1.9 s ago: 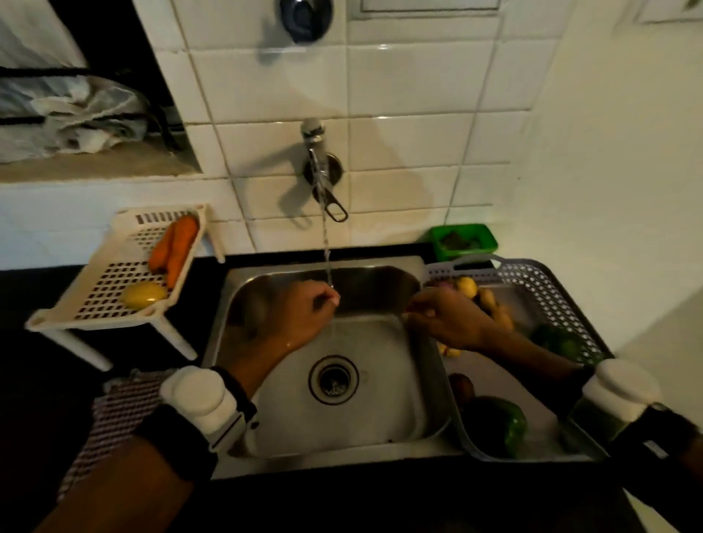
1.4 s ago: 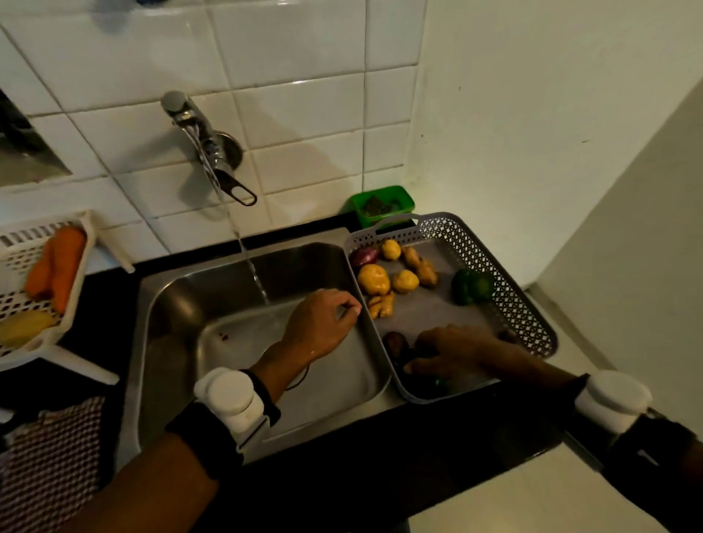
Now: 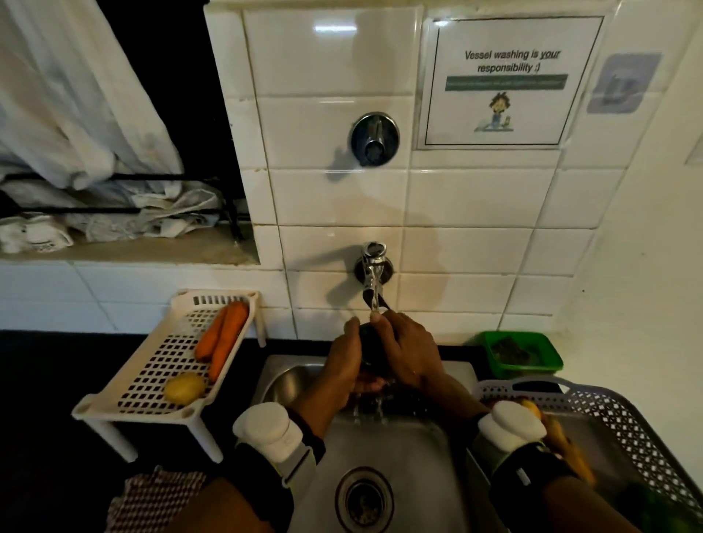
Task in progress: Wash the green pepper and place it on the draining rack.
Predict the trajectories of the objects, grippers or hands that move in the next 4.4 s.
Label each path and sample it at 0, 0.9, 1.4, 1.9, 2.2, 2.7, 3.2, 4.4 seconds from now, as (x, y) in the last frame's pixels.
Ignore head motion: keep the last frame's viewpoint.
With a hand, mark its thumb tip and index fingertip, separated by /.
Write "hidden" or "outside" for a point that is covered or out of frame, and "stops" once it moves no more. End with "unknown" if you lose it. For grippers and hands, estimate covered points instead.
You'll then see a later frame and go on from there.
large green bell pepper: (372, 348) (371, 351) (363, 353) (366, 350) (379, 357) (378, 351) (384, 352) (361, 382)
left hand: (355, 318)/(372, 346) (355, 317)/(355, 333) (352, 330)/(370, 343) (353, 327)/(360, 342) (377, 329)/(377, 336) (370, 338)/(381, 341) (380, 335)/(378, 324) (355, 353)/(348, 367)
right hand: (373, 313)/(372, 330) (373, 316)/(364, 329) (362, 342)/(365, 326) (376, 327)/(372, 325) (389, 324)/(380, 334) (396, 332)/(380, 333) (407, 335)/(388, 341) (362, 378)/(365, 381)

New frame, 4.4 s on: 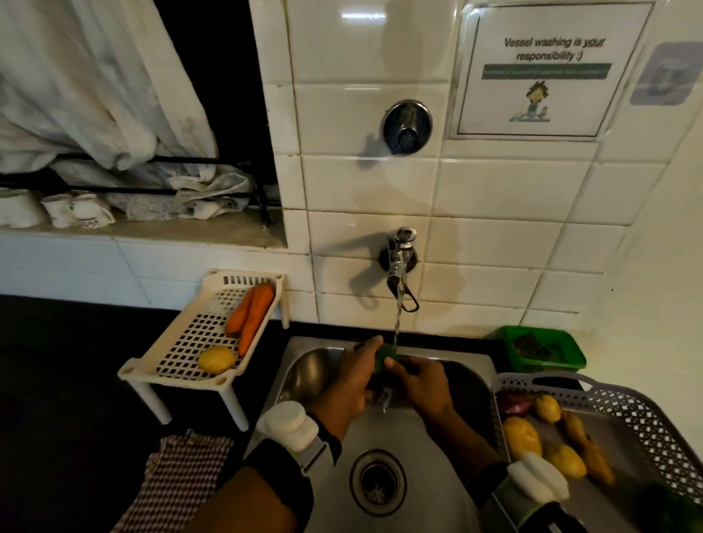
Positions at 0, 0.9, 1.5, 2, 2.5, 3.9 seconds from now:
large green bell pepper: (384, 364) (192, 339) (173, 346) stops
small green bell pepper: (666, 510) (666, 510) (666, 510) (646, 474) (628, 442) (397, 357)
left hand: (380, 336)/(370, 350) (214, 322)/(194, 319) (323, 342)/(324, 336) (471, 425)/(476, 426) (464, 423)/(468, 425) (384, 323)/(384, 356)
right hand: (385, 361)/(387, 364) (325, 374)/(323, 383) (415, 387)/(411, 390) (633, 510)/(629, 464) (593, 447)/(602, 409) (391, 334)/(395, 328)

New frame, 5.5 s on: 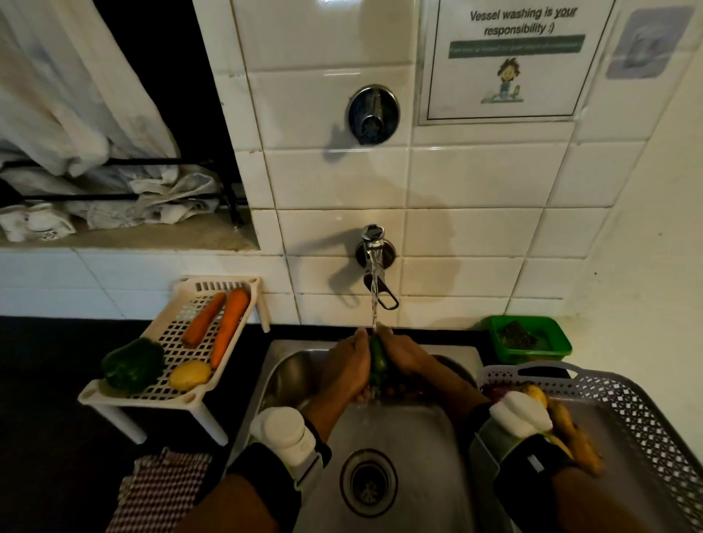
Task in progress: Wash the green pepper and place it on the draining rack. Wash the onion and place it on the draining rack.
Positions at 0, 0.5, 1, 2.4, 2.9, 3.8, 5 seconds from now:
small green bell pepper: (378, 358) (371, 358) (378, 353) (359, 415) (199, 305) (166, 328) (166, 328)
large yellow potato: (507, 429) (507, 429) (507, 429) (507, 429) (507, 429) (507, 429) (517, 395)
left hand: (363, 329)/(364, 350) (365, 330)/(379, 359) (360, 333)/(375, 365) (353, 380)/(347, 401) (220, 312)/(193, 286) (272, 330)/(276, 323) (399, 420)/(404, 419)
right hand: (378, 317)/(368, 350) (373, 326)/(368, 334) (374, 343)/(371, 331) (370, 390)/(368, 420) (297, 370)/(292, 383) (344, 386)/(344, 398) (494, 406)/(508, 374)

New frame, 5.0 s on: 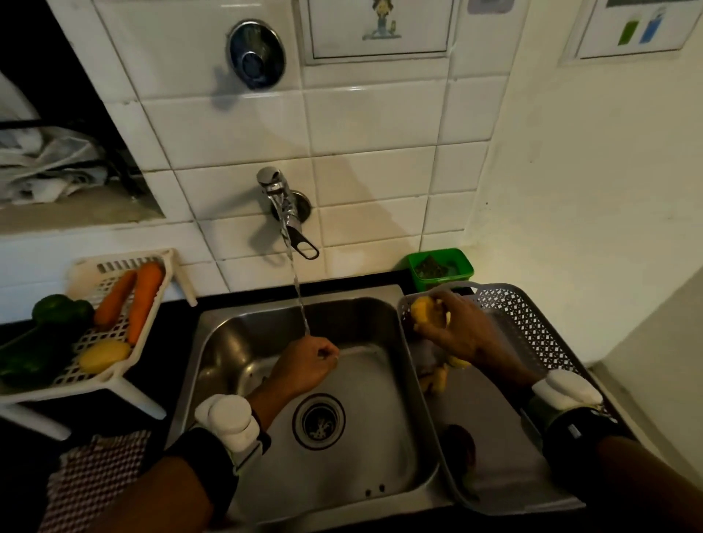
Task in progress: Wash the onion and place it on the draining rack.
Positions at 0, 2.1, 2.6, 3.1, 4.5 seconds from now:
large yellow potato: (426, 312) (299, 297) (297, 299) (295, 301) hidden
left hand: (331, 355)/(336, 354) (287, 285)/(289, 286) (289, 277)/(299, 296) (277, 281)/(279, 288) (281, 282)/(301, 302)

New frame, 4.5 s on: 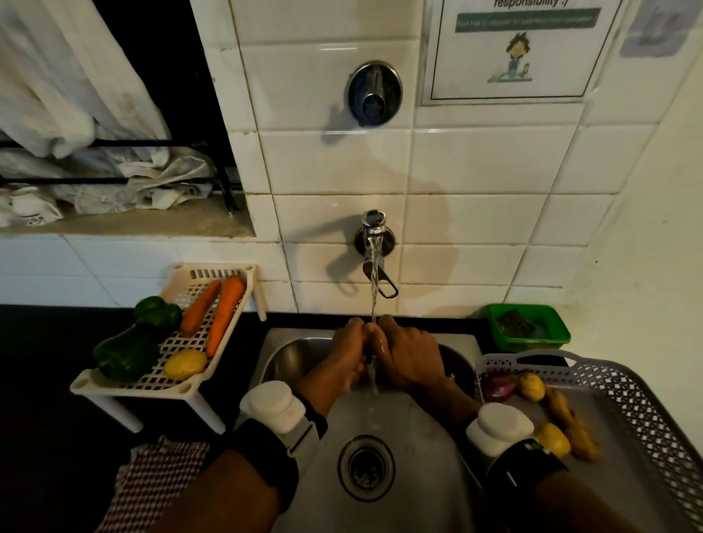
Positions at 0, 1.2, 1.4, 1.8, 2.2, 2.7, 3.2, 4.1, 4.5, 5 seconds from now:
large yellow potato: hidden hidden (379, 374) (321, 405) (184, 326) (175, 336) (189, 334) stops
dark red onion: hidden hidden hidden hidden hidden hidden outside outside (463, 395) (370, 310)
left hand: (358, 320)/(375, 345) (360, 326)/(360, 333) (367, 356)/(366, 364) (317, 389)/(311, 393) (185, 339)/(194, 342) (179, 359)/(191, 359) (318, 396)/(325, 403) (471, 440)/(481, 449) (387, 370)/(395, 380) (352, 291)/(372, 314)

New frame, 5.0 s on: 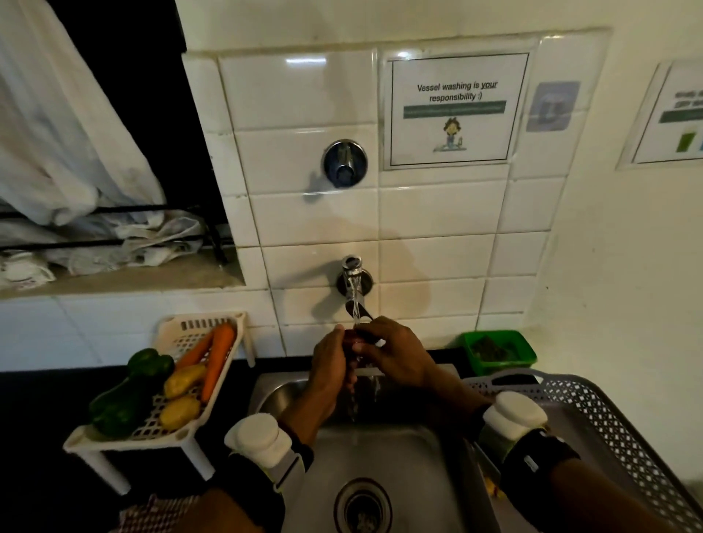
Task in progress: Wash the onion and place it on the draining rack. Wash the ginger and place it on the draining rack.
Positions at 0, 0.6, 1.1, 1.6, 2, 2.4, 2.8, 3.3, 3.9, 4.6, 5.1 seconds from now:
dark red onion: (354, 342) (353, 345) (356, 351) (351, 352) (351, 354) (352, 357) (352, 359) (347, 388) (154, 381) (151, 403) (150, 418)
left hand: (337, 328)/(356, 348) (335, 317)/(344, 335) (342, 330)/(357, 353) (344, 337)/(361, 349) (340, 326)/(346, 350) (346, 344)/(361, 366) (334, 349)/(360, 367) (330, 369)/(339, 390) (167, 387)/(151, 370) (193, 393)/(191, 384) (336, 388)/(336, 381)
right hand: (356, 344)/(353, 335) (348, 331)/(352, 334) (356, 333)/(366, 339) (348, 332)/(362, 338) (350, 350)/(353, 354) (352, 343)/(369, 351) (352, 331)/(359, 349) (355, 377)/(349, 395) (277, 397)/(272, 413) (291, 405)/(293, 420) (446, 401)/(448, 409)

